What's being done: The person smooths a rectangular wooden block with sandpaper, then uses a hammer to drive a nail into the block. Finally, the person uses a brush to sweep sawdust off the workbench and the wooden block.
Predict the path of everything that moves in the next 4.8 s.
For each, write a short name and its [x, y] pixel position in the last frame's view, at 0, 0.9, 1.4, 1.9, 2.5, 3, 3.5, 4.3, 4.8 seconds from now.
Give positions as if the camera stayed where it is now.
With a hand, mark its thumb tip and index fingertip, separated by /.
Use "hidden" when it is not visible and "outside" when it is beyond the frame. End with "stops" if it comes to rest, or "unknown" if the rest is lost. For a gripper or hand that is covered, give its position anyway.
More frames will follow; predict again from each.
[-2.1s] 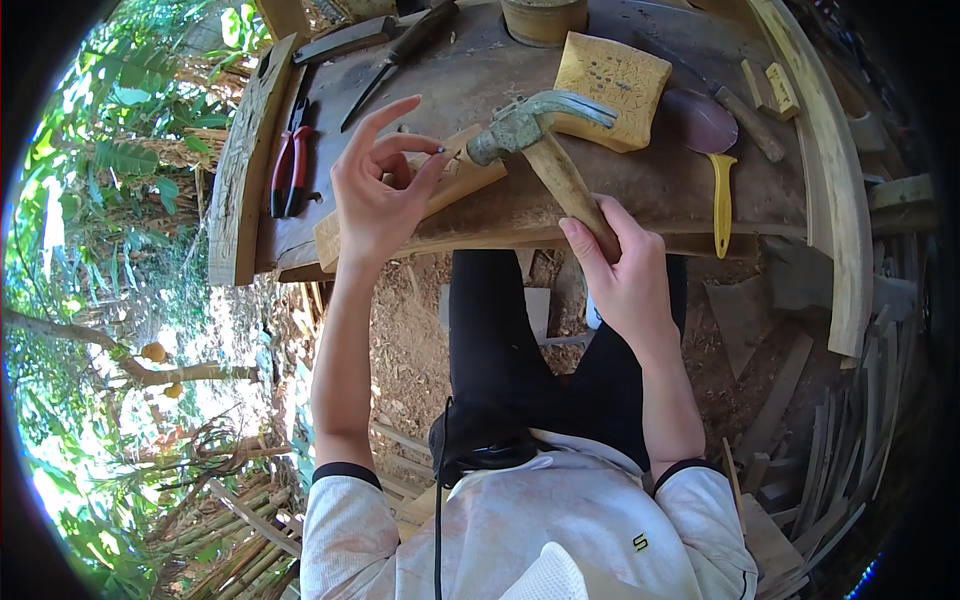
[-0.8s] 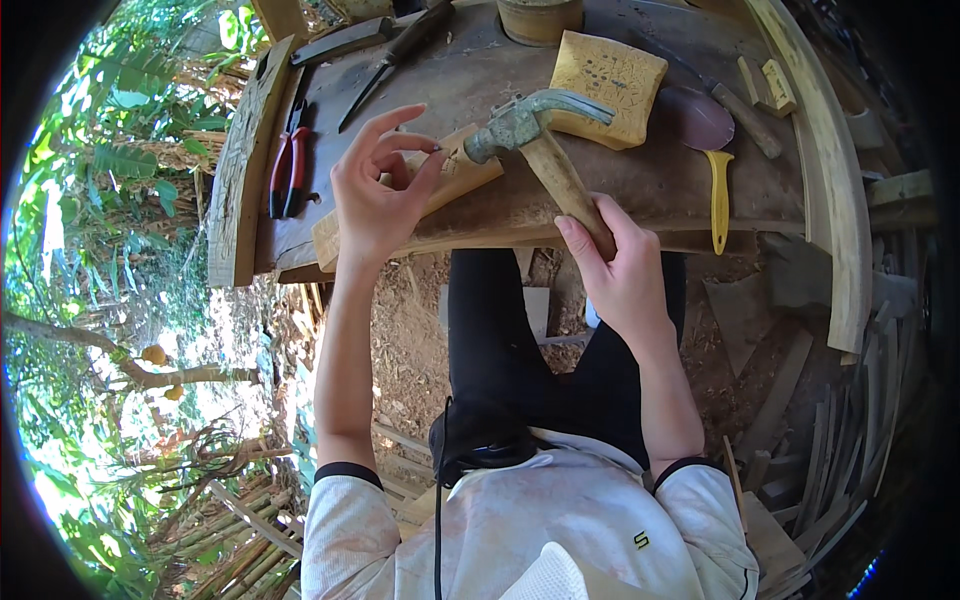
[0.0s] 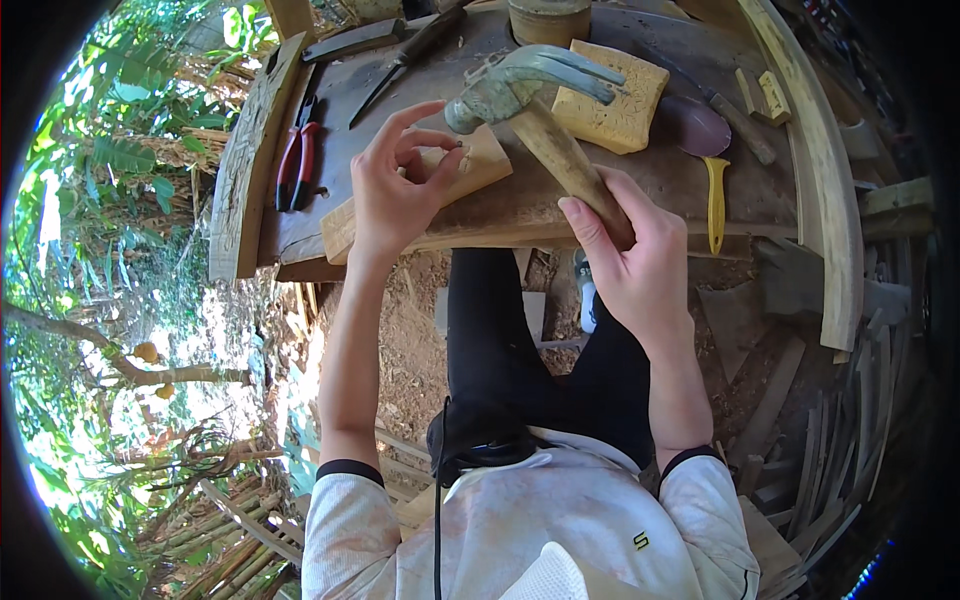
claw hammer with wooden handle: [552, 147] [525, 151] [562, 176] [565, 185] [567, 188] [563, 198] [565, 204] [564, 193] [533, 135]
left hand: [453, 155]/[439, 108] [456, 158]/[428, 102] [453, 154]/[438, 105] [451, 156]/[435, 108] [442, 134]/[426, 98] [434, 141]/[426, 122] [413, 131]/[409, 128] [425, 129]/[406, 113] [422, 126]/[404, 115]
right hand: [562, 201]/[577, 181] [553, 195]/[572, 174] [569, 223]/[580, 214] [560, 225]/[571, 212] [559, 220]/[559, 207] [551, 228]/[558, 204] [551, 235]/[558, 209] [557, 227]/[551, 218] [526, 168]/[522, 122]

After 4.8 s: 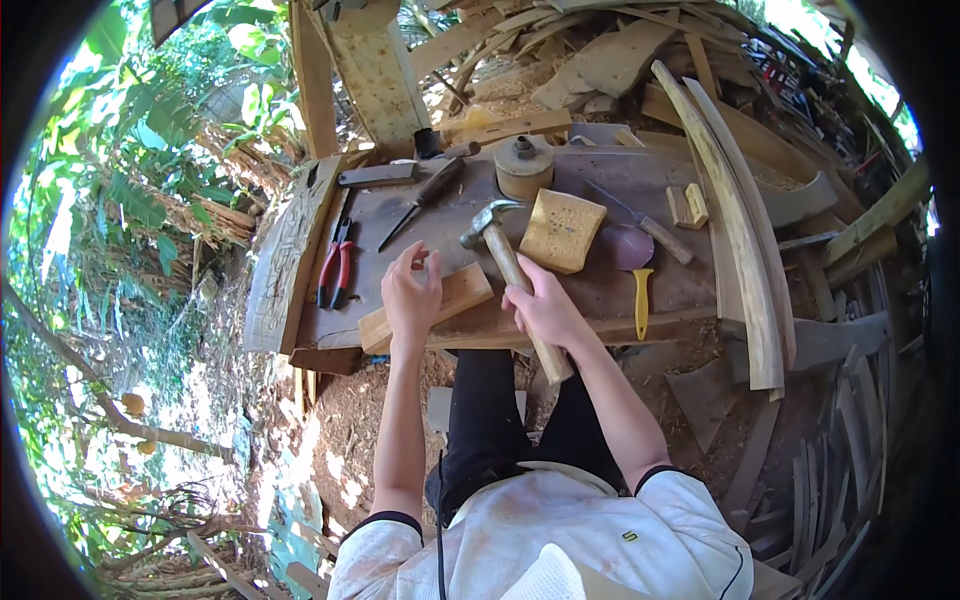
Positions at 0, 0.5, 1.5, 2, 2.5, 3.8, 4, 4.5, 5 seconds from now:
yellow-handled paintbrush: [642, 277] [642, 277] [636, 255] [617, 202] [596, 189] [603, 208] [607, 191] [583, 200] [631, 220]
right hand: [506, 290]/[504, 254] [546, 327]/[550, 293] [682, 290]/[682, 273] [642, 211]/[638, 203] [623, 193]/[619, 188] [640, 210]/[634, 205] [626, 196]/[626, 189] [615, 196]/[613, 193] [671, 224]/[662, 221]

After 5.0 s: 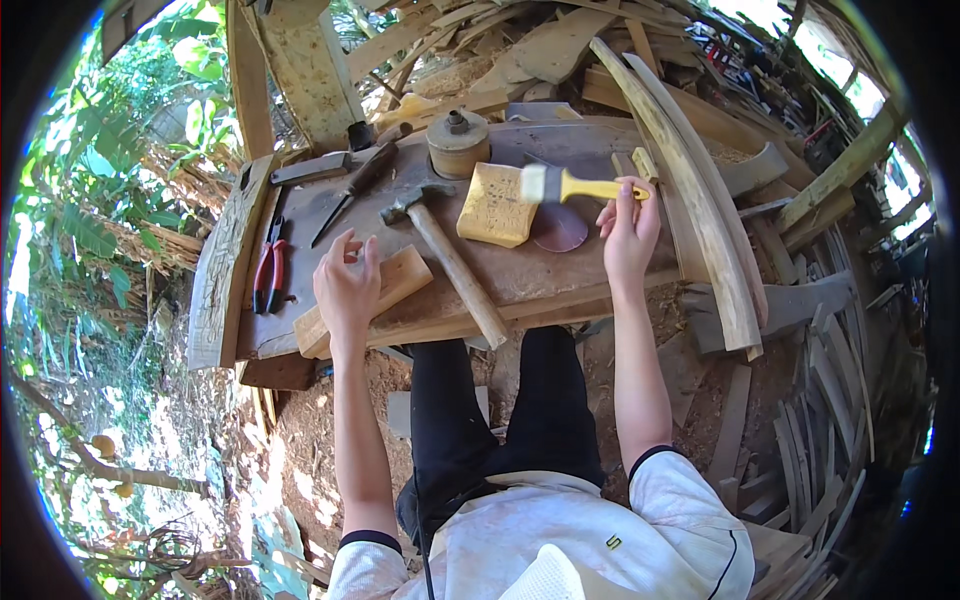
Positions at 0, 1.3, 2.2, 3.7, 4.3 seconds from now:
yellow-handled paintbrush: [576, 186] [595, 208] [586, 209] [535, 205] [558, 159]
square wooden block: [498, 206] [498, 206] [507, 181] [472, 177] [493, 193]
left hand: [370, 240]/[350, 232] [447, 237]/[415, 200] [519, 213]/[519, 144] [457, 152]/[486, 126] [483, 174]/[496, 141]
right hand: [619, 185]/[610, 184] [648, 209]/[637, 206] [646, 213]/[634, 207] [594, 210]/[584, 201] [607, 167]/[599, 157]

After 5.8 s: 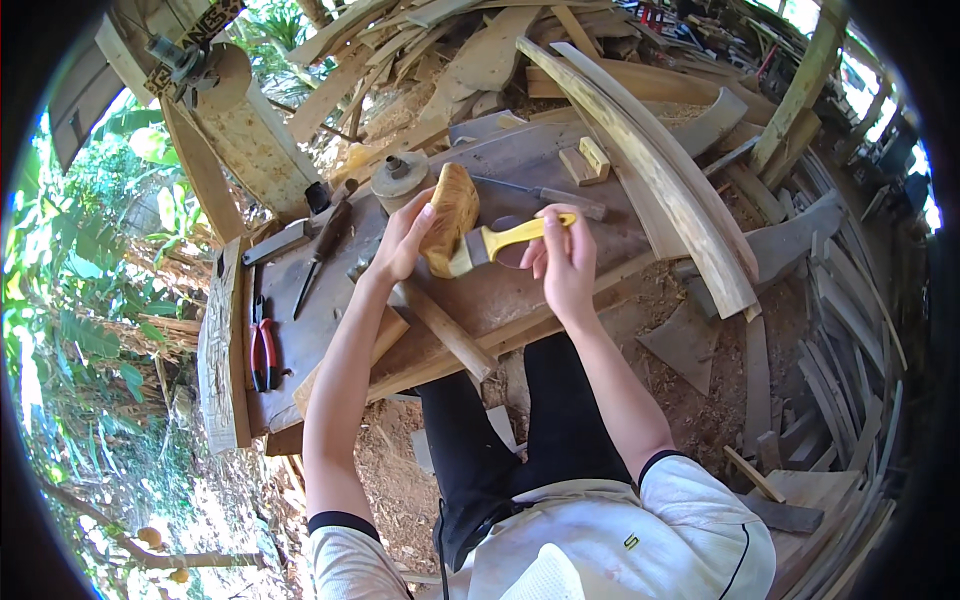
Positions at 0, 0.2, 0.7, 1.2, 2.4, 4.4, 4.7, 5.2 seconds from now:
yellow-handled paintbrush: [498, 240] [523, 235] [523, 218] [514, 214] [539, 189] [550, 210] [554, 202] [556, 210]
left hand: [440, 203]/[448, 188] [444, 202]/[454, 188] [442, 205]/[452, 190] [441, 205]/[450, 188] [456, 245]/[460, 199] [464, 243]/[468, 212] [463, 240]/[466, 211] [454, 208]/[455, 204]
right hand: [557, 216]/[543, 220] [561, 215]/[552, 216] [562, 217]/[553, 212] [564, 210]/[553, 204] [581, 186]/[572, 180] [610, 204]/[598, 194] [609, 208]/[597, 197] [588, 220]/[579, 209]

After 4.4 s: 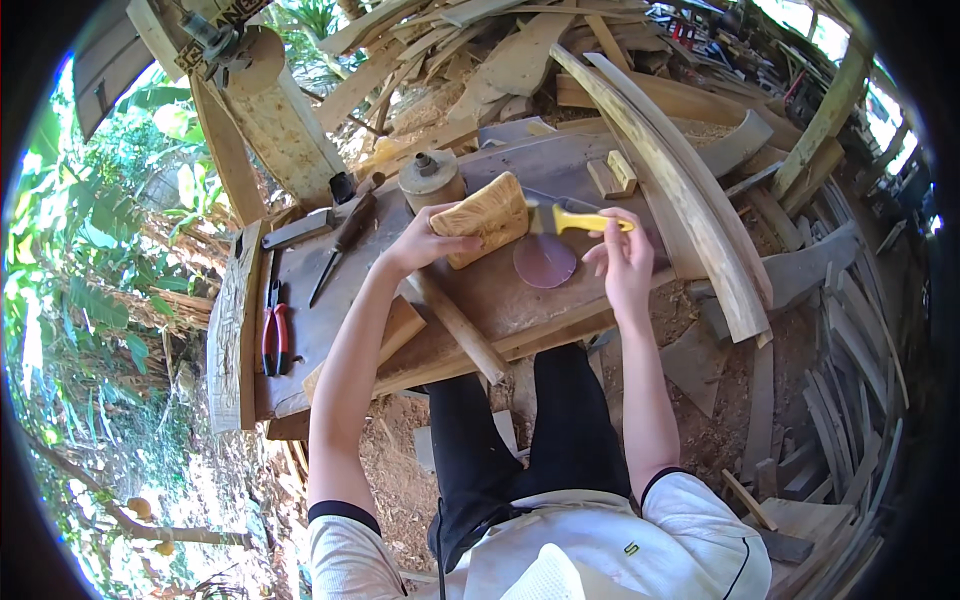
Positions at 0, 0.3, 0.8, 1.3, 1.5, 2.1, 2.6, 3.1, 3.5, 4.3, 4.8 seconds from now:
yellow-handled paintbrush: [567, 219] [571, 211] [573, 219] [498, 250] [497, 247] [503, 267] [555, 228] [556, 226] [549, 240] [583, 211] [576, 217]
square wooden block: [485, 219] [481, 220] [487, 214] [477, 214] [482, 215] [481, 220] [476, 216] [471, 208] [472, 210] [488, 230] [505, 241]
left hand: [480, 245]/[485, 215] [478, 242]/[483, 214] [471, 210]/[473, 206] [441, 187]/[458, 203] [450, 189]/[466, 207] [467, 200]/[467, 214] [453, 194]/[470, 204] [442, 187]/[461, 194] [444, 188]/[463, 194] [471, 207]/[471, 209] [475, 222]/[463, 223]
right hand: [627, 217]/[616, 206] [626, 221]/[615, 209] [604, 231]/[596, 220] [534, 269]/[532, 253] [532, 272]/[527, 259] [557, 270]/[549, 259] [594, 267]/[586, 249] [593, 259]/[586, 242] [591, 269]/[584, 251] [624, 224]/[613, 212] [611, 230]/[603, 221]

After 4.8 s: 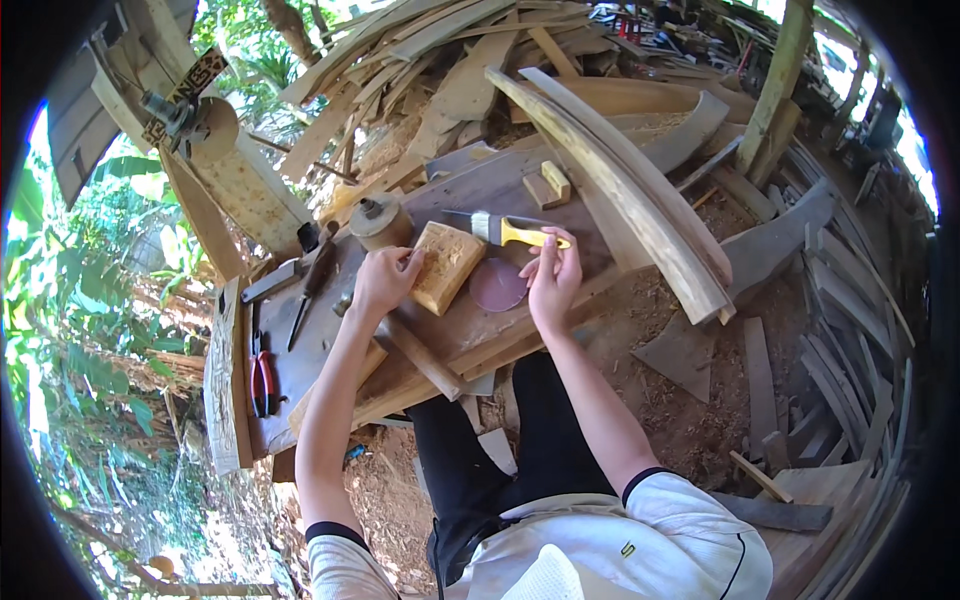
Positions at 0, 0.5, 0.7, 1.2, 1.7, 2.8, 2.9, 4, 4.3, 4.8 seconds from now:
yellow-handled paintbrush: [513, 232] [513, 236] [512, 237] [511, 235] [409, 384] [409, 375] [408, 385] [388, 447] [385, 437] [408, 345]
long rectangular wooden block: [360, 371] [360, 371] [360, 371] [334, 389] [355, 408] [361, 418] [360, 420] [368, 416] stops
left hand: [422, 253]/[414, 255] [362, 357]/[330, 324] [320, 421]/[282, 394] [318, 432]/[283, 405] [359, 462]/[311, 446] [364, 478]/[326, 455] [364, 478]/[326, 455] [360, 482]/[344, 464] stops
right hand: [548, 238]/[540, 231] [546, 242]/[538, 235] [543, 241]/[535, 234] [544, 241]/[538, 233] [470, 364]/[454, 349] [453, 382]/[445, 367] [442, 417]/[433, 399] [432, 426]/[422, 415] [425, 422]/[413, 409] [429, 364]/[421, 352]

